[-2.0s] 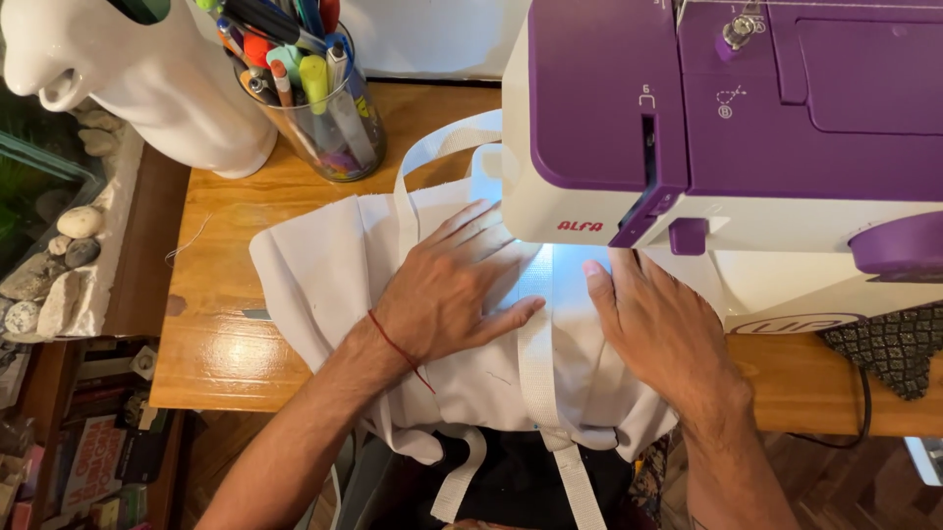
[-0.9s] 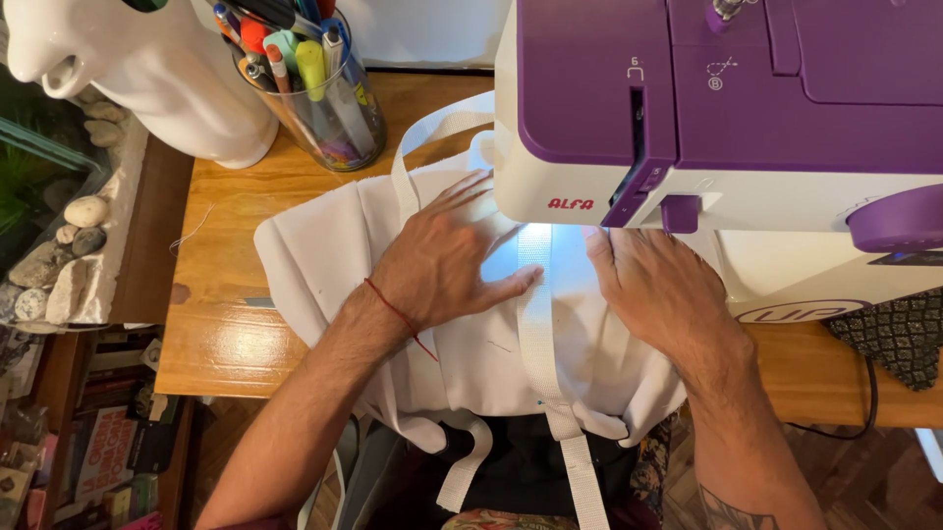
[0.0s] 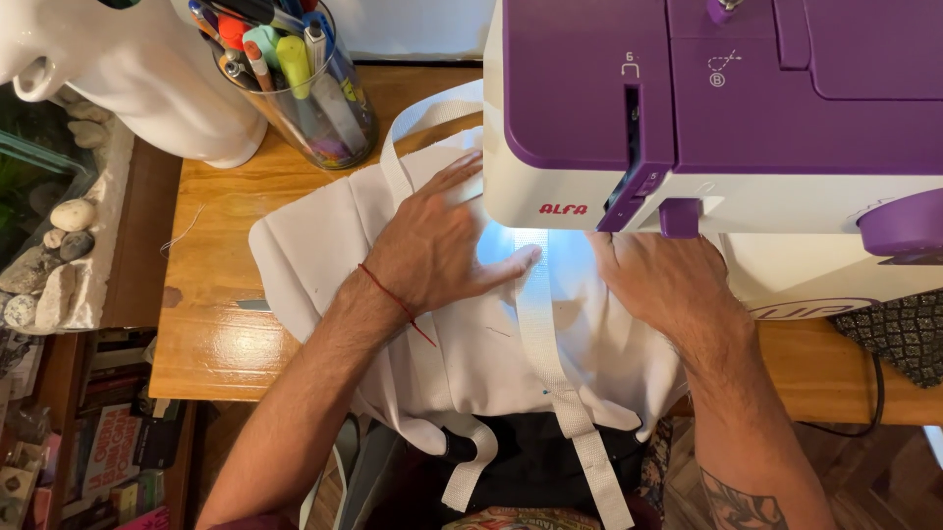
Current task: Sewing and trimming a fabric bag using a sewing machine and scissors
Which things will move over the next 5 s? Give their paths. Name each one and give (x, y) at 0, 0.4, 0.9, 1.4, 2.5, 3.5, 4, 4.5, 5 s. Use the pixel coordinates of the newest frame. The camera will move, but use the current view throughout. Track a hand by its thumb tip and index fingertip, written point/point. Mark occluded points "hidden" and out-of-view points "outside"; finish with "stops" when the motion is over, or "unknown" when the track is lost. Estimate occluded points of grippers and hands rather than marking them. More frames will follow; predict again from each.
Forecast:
white, black and yellow fabric bag with straps: (494, 347) (495, 339) (494, 331) (495, 328) (483, 332) (473, 331) (475, 317) (479, 305) (480, 301)
left hand: (542, 254)/(534, 179) (540, 243)/(542, 177) (530, 242)/(531, 167) (523, 233)/(533, 167) (481, 461)/(491, 450) (563, 372)/(542, 274) (537, 331)/(540, 287) (534, 312)/(536, 261) (533, 312)/(540, 254)
right hand: (648, 246)/(630, 267) (651, 233)/(633, 266) (654, 214)/(640, 242) (633, 206)/(630, 222) (595, 395)/(611, 330) (543, 322)/(590, 236) (548, 318)/(591, 236) (558, 305)/(591, 239) (570, 286)/(589, 237)

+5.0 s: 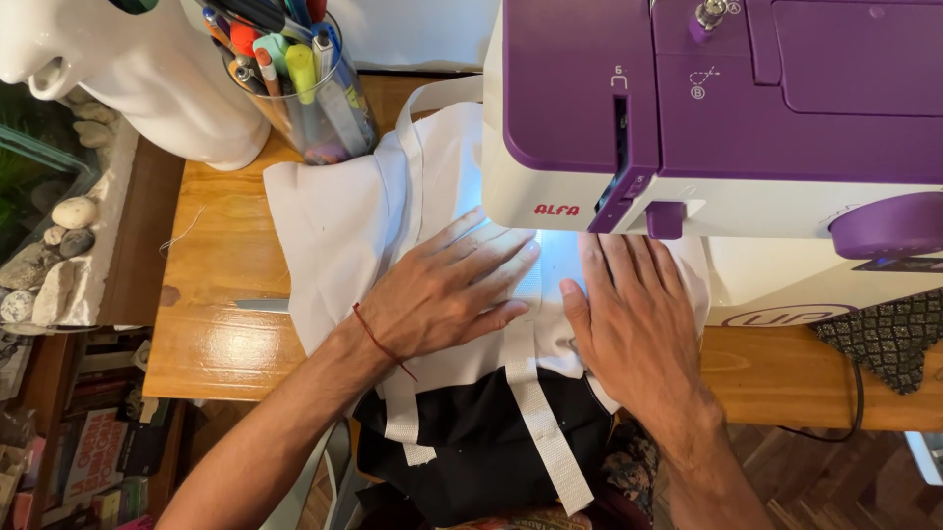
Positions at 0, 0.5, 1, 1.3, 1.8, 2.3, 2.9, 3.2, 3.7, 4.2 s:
white, black and yellow fabric bag with straps: (479, 297) (479, 294) (479, 291) (478, 289) (479, 281) (480, 272) (478, 263) (480, 258) (479, 254) (473, 268)
left hand: (529, 310)/(537, 253) (528, 299)/(518, 260) (531, 293)/(518, 243) (533, 290)/(513, 239) (537, 276)/(478, 243) (534, 265)/(539, 179) (527, 248)/(533, 161) (513, 247)/(526, 155) (534, 375)/(501, 337) (489, 401)/(490, 397)
right hand: (565, 285)/(584, 239) (569, 271)/(587, 246) (568, 262)/(588, 238) (571, 256)/(598, 273) (572, 246)/(609, 285) (581, 237)/(615, 282) (616, 248)/(616, 277) (611, 216)/(604, 245) (631, 329)/(619, 310) (599, 365)/(614, 300)

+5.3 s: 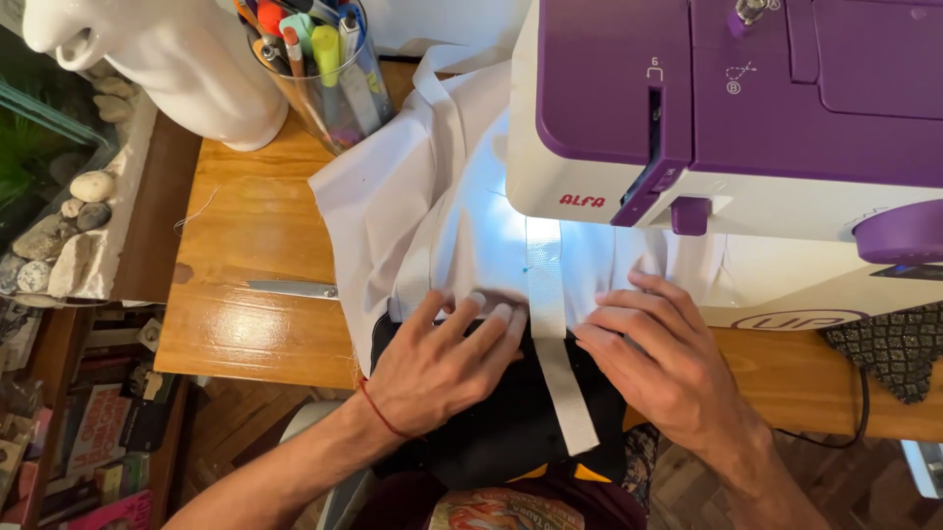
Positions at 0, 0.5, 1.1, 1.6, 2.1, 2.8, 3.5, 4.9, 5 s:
left hand: (518, 341)/(518, 313) (491, 304)/(494, 306) (510, 337)/(515, 312) (544, 304)/(547, 279) (546, 292)/(543, 283) (536, 287)/(537, 300) (540, 291)/(540, 298) (544, 292)/(533, 287) (544, 296)/(532, 287)
right hand: (581, 337)/(579, 331) (573, 341)/(577, 333) (580, 348)/(609, 332) (564, 296)/(579, 249) (568, 315)/(563, 251) (616, 320)/(625, 223) (565, 286)/(581, 232) (568, 281)/(604, 223) (568, 280)/(603, 223)

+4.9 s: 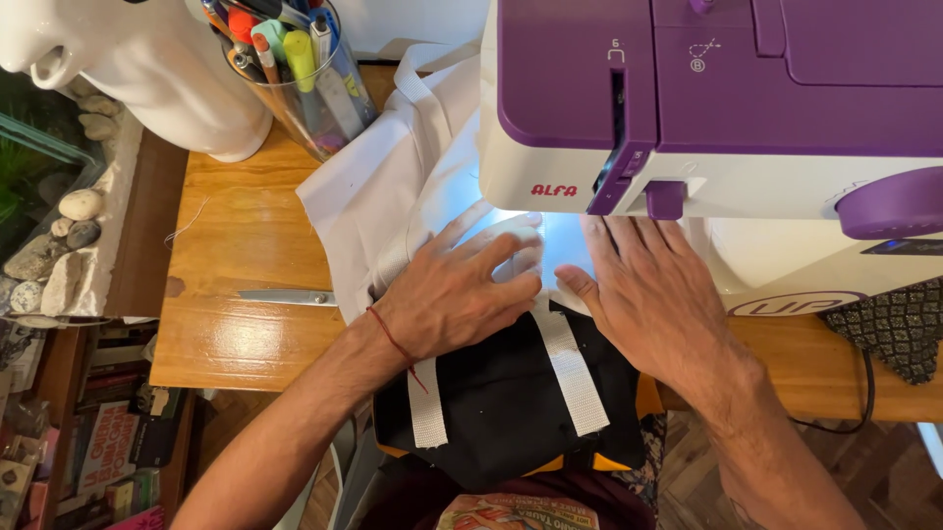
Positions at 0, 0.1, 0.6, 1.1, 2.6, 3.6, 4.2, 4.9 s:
white, black and yellow fabric bag with straps: (486, 243) (487, 243) (489, 239) (483, 237) (508, 248) (514, 249) (487, 250) (486, 246)
teal-headed sewing pin: hidden hidden hidden (516, 249) (642, 478) hidden hidden hidden
left hand: (534, 286)/(522, 281) (534, 289)/(521, 281) (534, 298)/(528, 275) (515, 240)/(495, 245) (651, 498)/(635, 494) (561, 315)/(539, 249) (546, 305)/(543, 246) (548, 294)/(538, 253)
right hand: (558, 273)/(592, 213) (558, 272)/(591, 213) (560, 276)/(593, 226) (545, 306)/(545, 277) (670, 492)/(634, 476) unknown

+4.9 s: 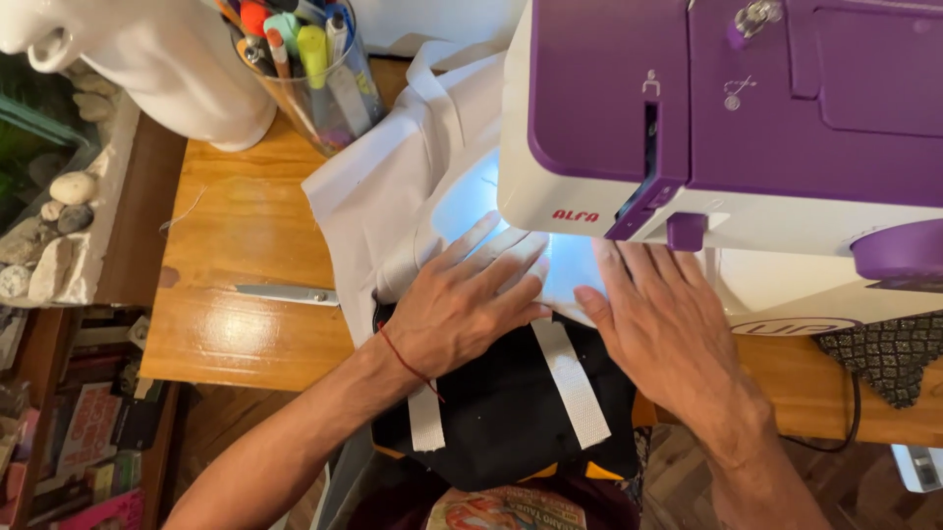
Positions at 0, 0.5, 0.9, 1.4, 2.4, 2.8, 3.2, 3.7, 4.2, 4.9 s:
white, black and yellow fabric bag with straps: (492, 259) (494, 261) (495, 266) (492, 267) (494, 259) (495, 256) (493, 250) (490, 237) (490, 227) (488, 216)
left hand: (552, 311)/(543, 268) (536, 311)/(562, 287) (542, 322)/(559, 301) (548, 312)/(546, 303) (541, 303)/(539, 277) (541, 308)/(536, 274) (540, 301)/(534, 267) (538, 292)/(534, 239) (538, 276)/(549, 218) (540, 268)/(546, 195)
right hand: (577, 293)/(601, 244) (596, 279)/(619, 264) (599, 279)/(631, 289) (556, 292)/(583, 246) (556, 290)/(586, 236) (557, 284)/(589, 233) (557, 274)/(589, 225) (566, 258)/(596, 275) (587, 250)/(608, 300) (584, 262)/(618, 288)

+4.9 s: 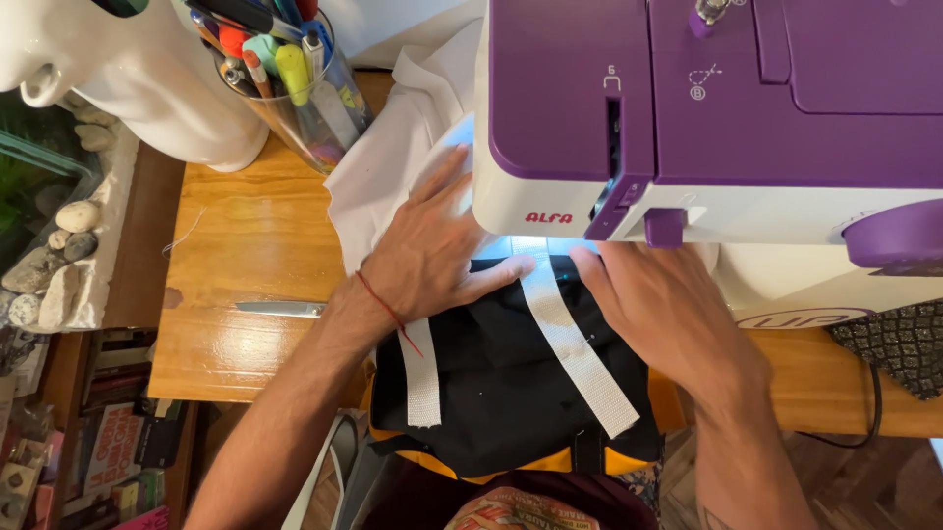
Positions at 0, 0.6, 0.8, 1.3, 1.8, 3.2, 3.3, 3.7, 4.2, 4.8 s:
white, black and yellow fabric bag with straps: (479, 215) (467, 225) (465, 222) (457, 218) (453, 221) (456, 211) stops
teal-headed sewing pin: (556, 291) (556, 291) (556, 291) (556, 291) hidden (542, 278) (540, 283) (581, 272) (585, 310) (587, 273)
left hand: (534, 266)/(537, 191) (518, 436)/(527, 403) (487, 475)/(502, 433) (467, 420)/(463, 407) (558, 342)/(537, 287) (529, 324)/(499, 282) (541, 327)/(519, 286) (512, 298)/(520, 287) (523, 301)/(517, 300) (517, 299)/(518, 301)
right hand: (580, 258)/(616, 282) (613, 345)/(644, 328) (575, 382)/(639, 319) (618, 328)/(632, 309) (611, 326)/(600, 261) (566, 292)/(564, 277) (560, 295)/(559, 273) (607, 296)/(610, 279) (624, 314)/(617, 312) (650, 284)/(626, 276)

